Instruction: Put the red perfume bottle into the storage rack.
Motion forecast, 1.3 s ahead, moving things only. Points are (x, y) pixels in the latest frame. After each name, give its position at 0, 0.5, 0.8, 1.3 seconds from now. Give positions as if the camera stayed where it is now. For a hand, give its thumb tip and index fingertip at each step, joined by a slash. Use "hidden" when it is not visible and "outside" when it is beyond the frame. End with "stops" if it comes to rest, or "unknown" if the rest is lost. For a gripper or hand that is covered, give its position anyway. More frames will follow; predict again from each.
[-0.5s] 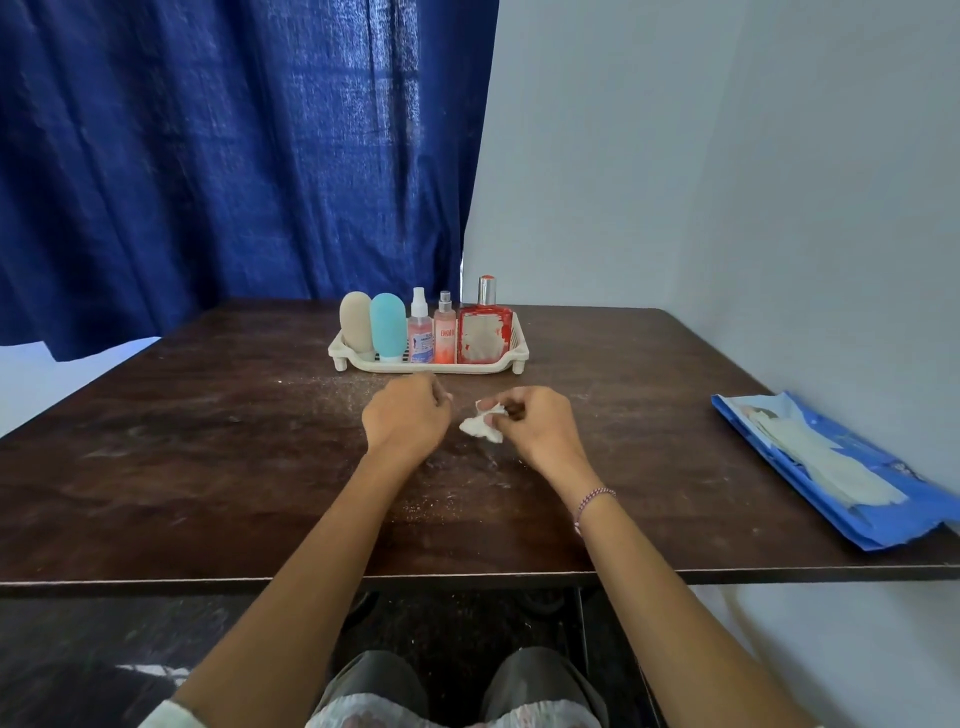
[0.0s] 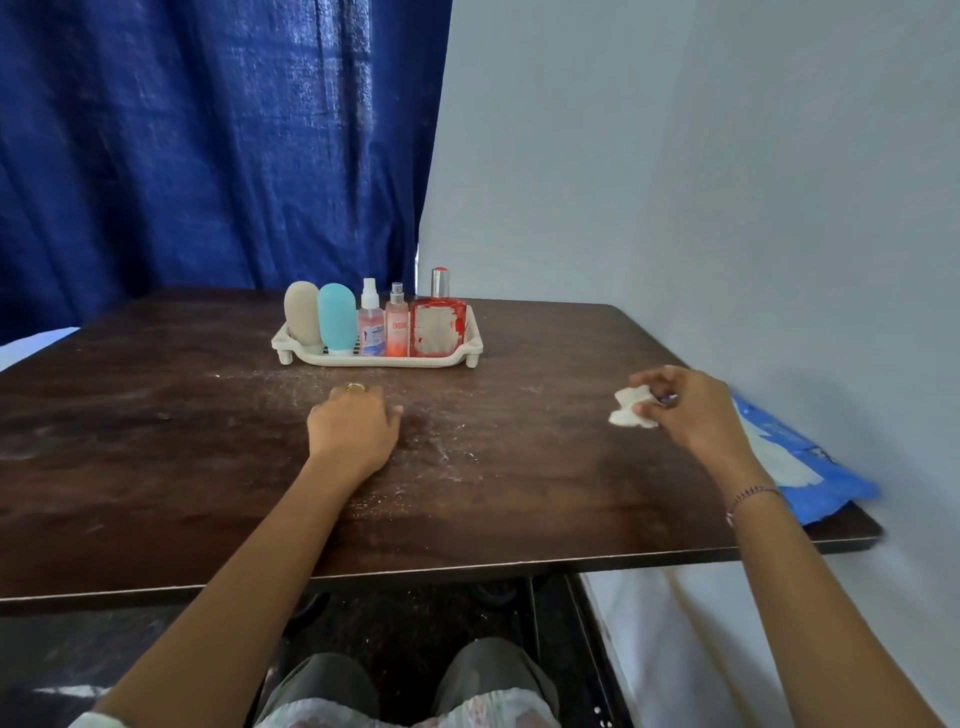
crumpled white wipe: (633, 407) (670, 434) stops
right hand: (636, 408)/(631, 384) (676, 425)/(669, 412) (685, 429)/(673, 417) (682, 411)/(671, 407)

